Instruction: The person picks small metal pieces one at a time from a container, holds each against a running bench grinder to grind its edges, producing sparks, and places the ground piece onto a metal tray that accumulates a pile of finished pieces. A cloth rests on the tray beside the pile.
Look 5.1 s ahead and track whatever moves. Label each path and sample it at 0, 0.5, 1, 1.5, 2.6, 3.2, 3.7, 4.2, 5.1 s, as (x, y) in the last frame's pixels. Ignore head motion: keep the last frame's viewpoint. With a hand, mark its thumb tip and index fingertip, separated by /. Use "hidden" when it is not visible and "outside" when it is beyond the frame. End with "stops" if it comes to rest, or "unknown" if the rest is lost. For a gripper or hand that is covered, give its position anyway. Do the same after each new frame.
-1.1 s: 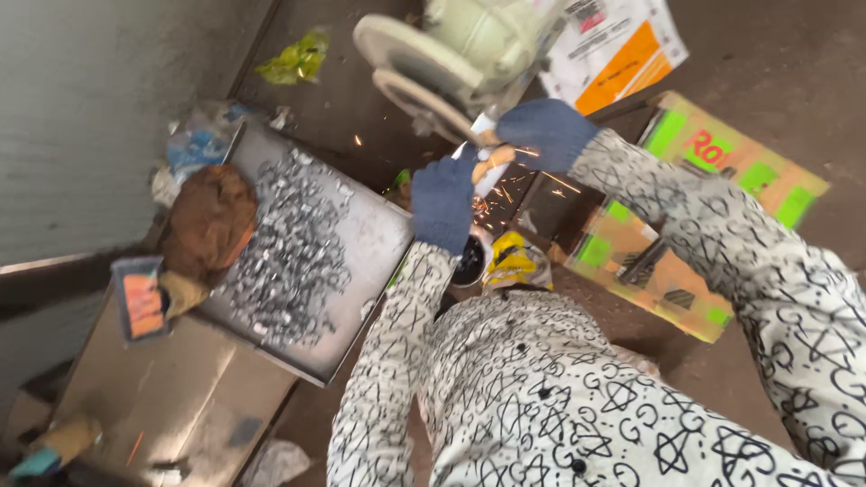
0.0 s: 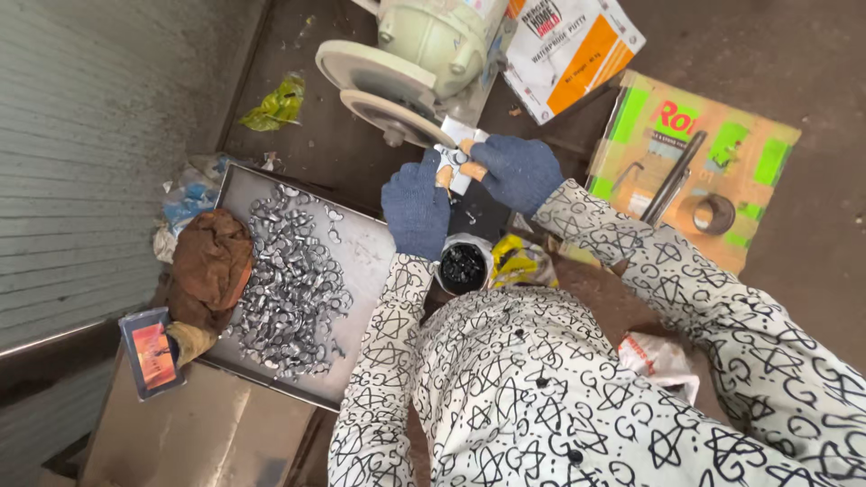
small curved metal piece: (456, 157) (460, 155) (460, 159) (460, 268) (356, 217) (356, 217) (356, 217) hidden hidden
small curved metal piece: hidden hidden hidden hidden (451, 223) (458, 152) (457, 154) (351, 215) hidden
small curved metal piece: hidden hidden hidden hidden hidden hidden hidden (477, 260) (449, 250)
left hand: (446, 174)/(433, 154) (442, 178)/(434, 155) (453, 184)/(448, 162) (449, 270)/(439, 246) (443, 220)/(442, 206) (442, 165)/(433, 147) (450, 180)/(444, 161) (364, 200)/(323, 195) (395, 225)/(373, 209)
right hand: (464, 172)/(466, 150) (471, 170)/(470, 149) (472, 161)/(468, 132) (471, 278)/(466, 257) (446, 243)/(448, 219) (462, 165)/(474, 149) (469, 162)/(460, 143) (476, 259)/(487, 243) (450, 259)/(452, 242)

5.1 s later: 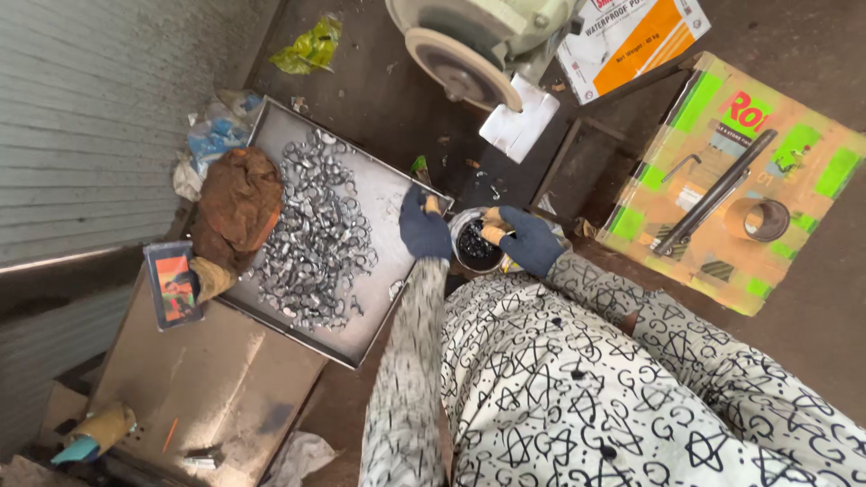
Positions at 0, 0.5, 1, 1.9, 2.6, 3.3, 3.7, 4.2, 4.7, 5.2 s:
small curved metal piece: (484, 222) (508, 138) (518, 117) hidden hidden hidden hidden hidden hidden hidden
small curved metal piece: hidden hidden hidden (529, 229) (507, 202) (515, 119) (513, 119) hidden hidden hidden
small curved metal piece: hidden hidden hidden hidden hidden hidden hidden (548, 254) (486, 204) (513, 129)
left hand: (433, 189)/(412, 168) (494, 145)/(486, 120) (499, 129)/(485, 122) (421, 184)/(395, 171) (488, 201)/(475, 164) (495, 132)/(485, 127) (502, 137)/(498, 122) (358, 163)/(345, 157) (463, 204)/(468, 192) (496, 134)/(492, 113)
right hand: (485, 231)/(487, 214) (517, 153)/(523, 135) (519, 135)/(534, 115) (557, 188)/(520, 202) (505, 214)/(507, 194) (523, 138)/(529, 116) (535, 118)/(522, 102) (550, 210)/(532, 227) (502, 217)/(496, 191) (518, 151)/(520, 124)

